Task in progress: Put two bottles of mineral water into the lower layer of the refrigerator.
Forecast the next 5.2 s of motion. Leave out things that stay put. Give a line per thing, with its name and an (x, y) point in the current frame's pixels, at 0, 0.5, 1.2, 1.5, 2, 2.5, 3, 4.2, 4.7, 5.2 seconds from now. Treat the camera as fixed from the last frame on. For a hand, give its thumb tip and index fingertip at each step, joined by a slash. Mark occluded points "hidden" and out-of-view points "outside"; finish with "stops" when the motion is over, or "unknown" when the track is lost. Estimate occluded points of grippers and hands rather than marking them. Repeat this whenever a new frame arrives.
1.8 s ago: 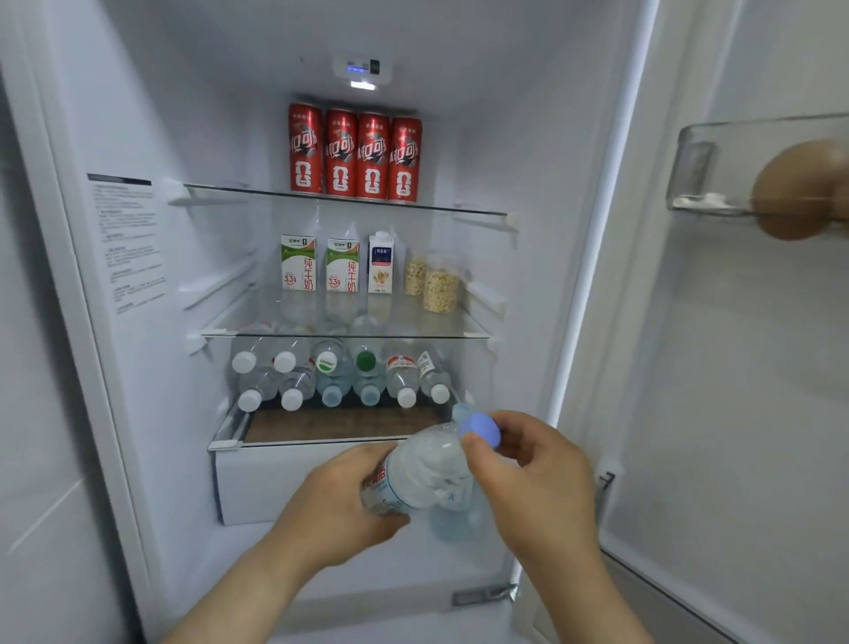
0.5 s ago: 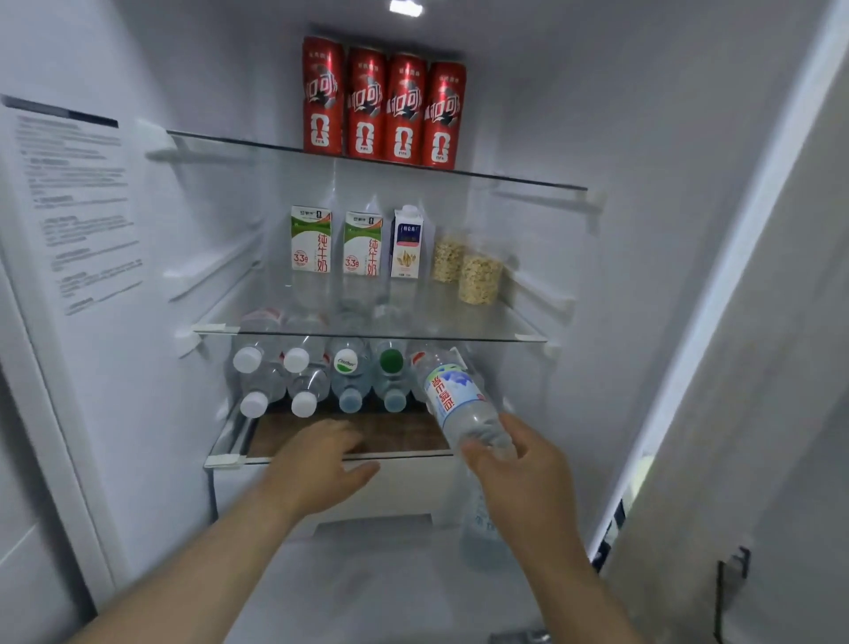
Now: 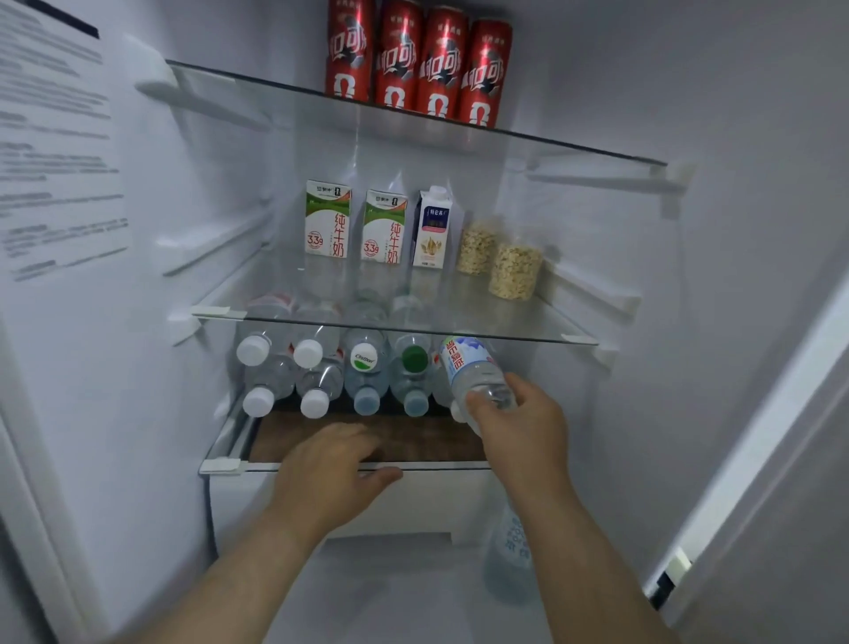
clear water bottle with blue cap and red-lettered label: (475, 376) (457, 344) (458, 352) (456, 344) stops
pale blue water bottle with white label: (512, 547) (512, 547) (512, 547) (512, 547) (512, 547) (516, 526) (516, 530) (474, 480) (541, 425) (549, 404)
left hand: (401, 469)/(372, 465) (400, 469)/(369, 468) (400, 468)/(374, 465) (401, 468)/(374, 464) (400, 468)/(376, 464) (402, 467)/(382, 455) (399, 465)/(382, 454) (437, 518)/(462, 444) (504, 444)/(504, 380) (424, 478)/(423, 459)
right hand: (472, 393)/(479, 384) (452, 353)/(452, 351) (462, 377)/(477, 339) (463, 359)/(461, 332) (471, 362)/(470, 335) (542, 455)/(554, 418) (528, 460)/(535, 436) (525, 539)/(564, 499) (561, 472)/(609, 410) (549, 437)/(579, 418)

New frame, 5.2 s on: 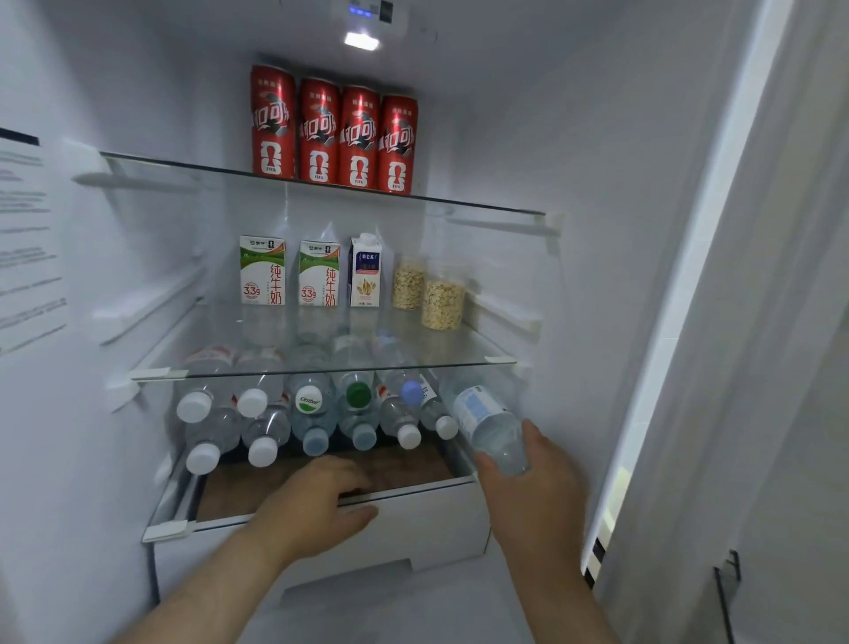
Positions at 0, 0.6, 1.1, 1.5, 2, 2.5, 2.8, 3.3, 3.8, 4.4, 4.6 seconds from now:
pale blue water bottle with white label: (484, 420) (450, 396) (450, 384) (455, 384) (444, 372) stops
left hand: (376, 507)/(375, 489) (365, 502)/(364, 502) (364, 497)/(361, 501) (366, 496)/(369, 497) (365, 494)/(362, 498) (365, 494)/(367, 496) (371, 504)/(369, 497) (327, 569)/(320, 505) (317, 627)/(304, 539) outside/(436, 592) outside
right hand: (482, 449)/(505, 428) (439, 425)/(475, 398) (442, 395)/(451, 378) (468, 405)/(476, 399) (453, 390)/(463, 377) (442, 423)/(465, 391) (437, 465)/(447, 431) (462, 522)/(458, 474) (475, 556)/(465, 494) outside/(525, 615) outside

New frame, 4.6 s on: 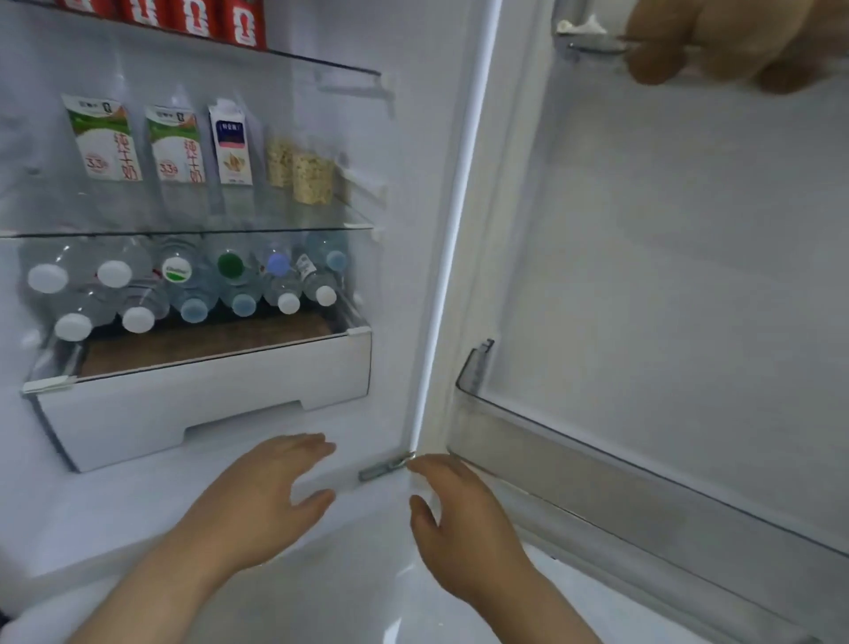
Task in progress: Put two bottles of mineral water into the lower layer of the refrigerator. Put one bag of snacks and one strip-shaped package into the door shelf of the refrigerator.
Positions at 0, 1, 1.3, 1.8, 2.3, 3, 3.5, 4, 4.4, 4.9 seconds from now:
left hand: (337, 478)/(340, 423) outside outside unknown
right hand: (410, 493)/(400, 456) outside outside unknown

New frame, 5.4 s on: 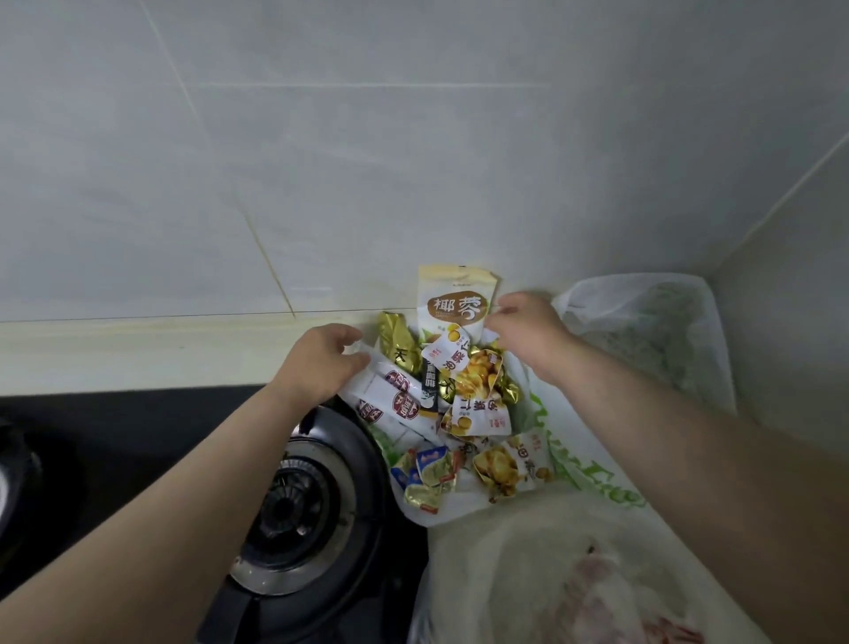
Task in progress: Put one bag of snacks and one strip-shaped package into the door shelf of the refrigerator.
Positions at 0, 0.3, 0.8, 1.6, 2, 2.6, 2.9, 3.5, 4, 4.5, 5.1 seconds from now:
yellow and white coconut snack bag: (455, 308) (455, 306) (451, 318) (455, 297) (451, 302) (451, 303) (454, 301) (454, 310) (428, 385) outside hidden
white strip-shaped packets with dark red logo: (395, 390) (394, 392) (396, 393) (401, 388) (402, 393) (397, 398) (398, 383) (379, 372) (264, 521) hidden hidden
left hand: (366, 355)/(360, 336) (369, 370)/(362, 361) (369, 397)/(373, 361) (367, 378)/(376, 348) (369, 358)/(374, 321) (375, 381)/(356, 368) (379, 345)/(371, 343) (361, 304)/(358, 304) (217, 411)/(211, 422) unknown
right hand: (493, 325)/(494, 319) (479, 321)/(475, 319) (472, 322)/(472, 321) (477, 293)/(482, 309) (473, 297)/(475, 311) (474, 300)/(471, 315) (480, 299)/(475, 315) (490, 298)/(483, 324) (482, 370)/(465, 401) outside unknown

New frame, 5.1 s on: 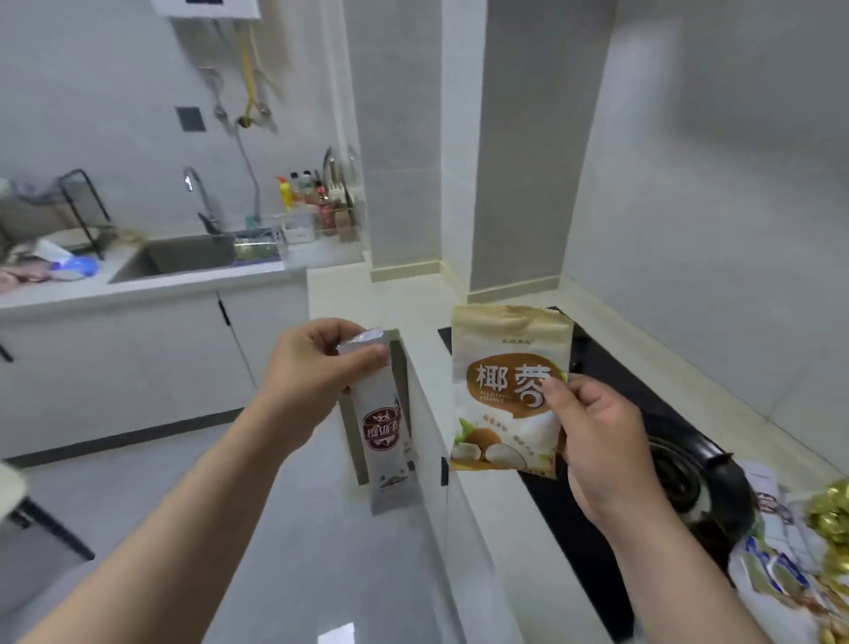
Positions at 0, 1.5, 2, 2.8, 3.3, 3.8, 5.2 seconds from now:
yellow and white coconut snack bag: (508, 390) outside outside hidden hidden hidden hidden
white strip-shaped packets with dark red logo: (379, 425) outside outside hidden hidden hidden hidden
left hand: (385, 349)/(378, 347) outside unknown
right hand: (544, 380)/(529, 379) outside outside unknown

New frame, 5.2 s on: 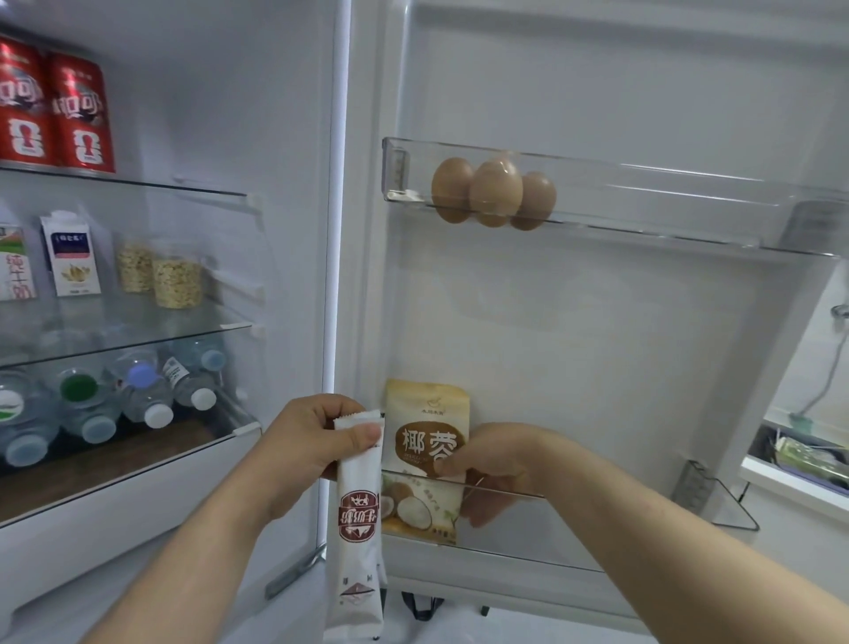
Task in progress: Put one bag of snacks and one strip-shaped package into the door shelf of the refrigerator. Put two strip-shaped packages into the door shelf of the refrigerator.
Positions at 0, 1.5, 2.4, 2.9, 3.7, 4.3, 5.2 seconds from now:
white strip-shaped packets with dark red logo: (357, 523) (495, 405) (499, 464) (491, 463) (491, 455) (491, 455) hidden
left hand: (377, 431)/(372, 431) (502, 299)/(489, 311) (472, 442)/(448, 461) (473, 494)/(456, 501) (469, 487)/(421, 486) (611, 521)/(590, 492) unknown
right hand: (437, 475)/(447, 482) (478, 416)/(476, 412) (491, 488)/(475, 484) (474, 481)/(473, 493) (575, 518)/(613, 539) (761, 590)/(742, 559) unknown

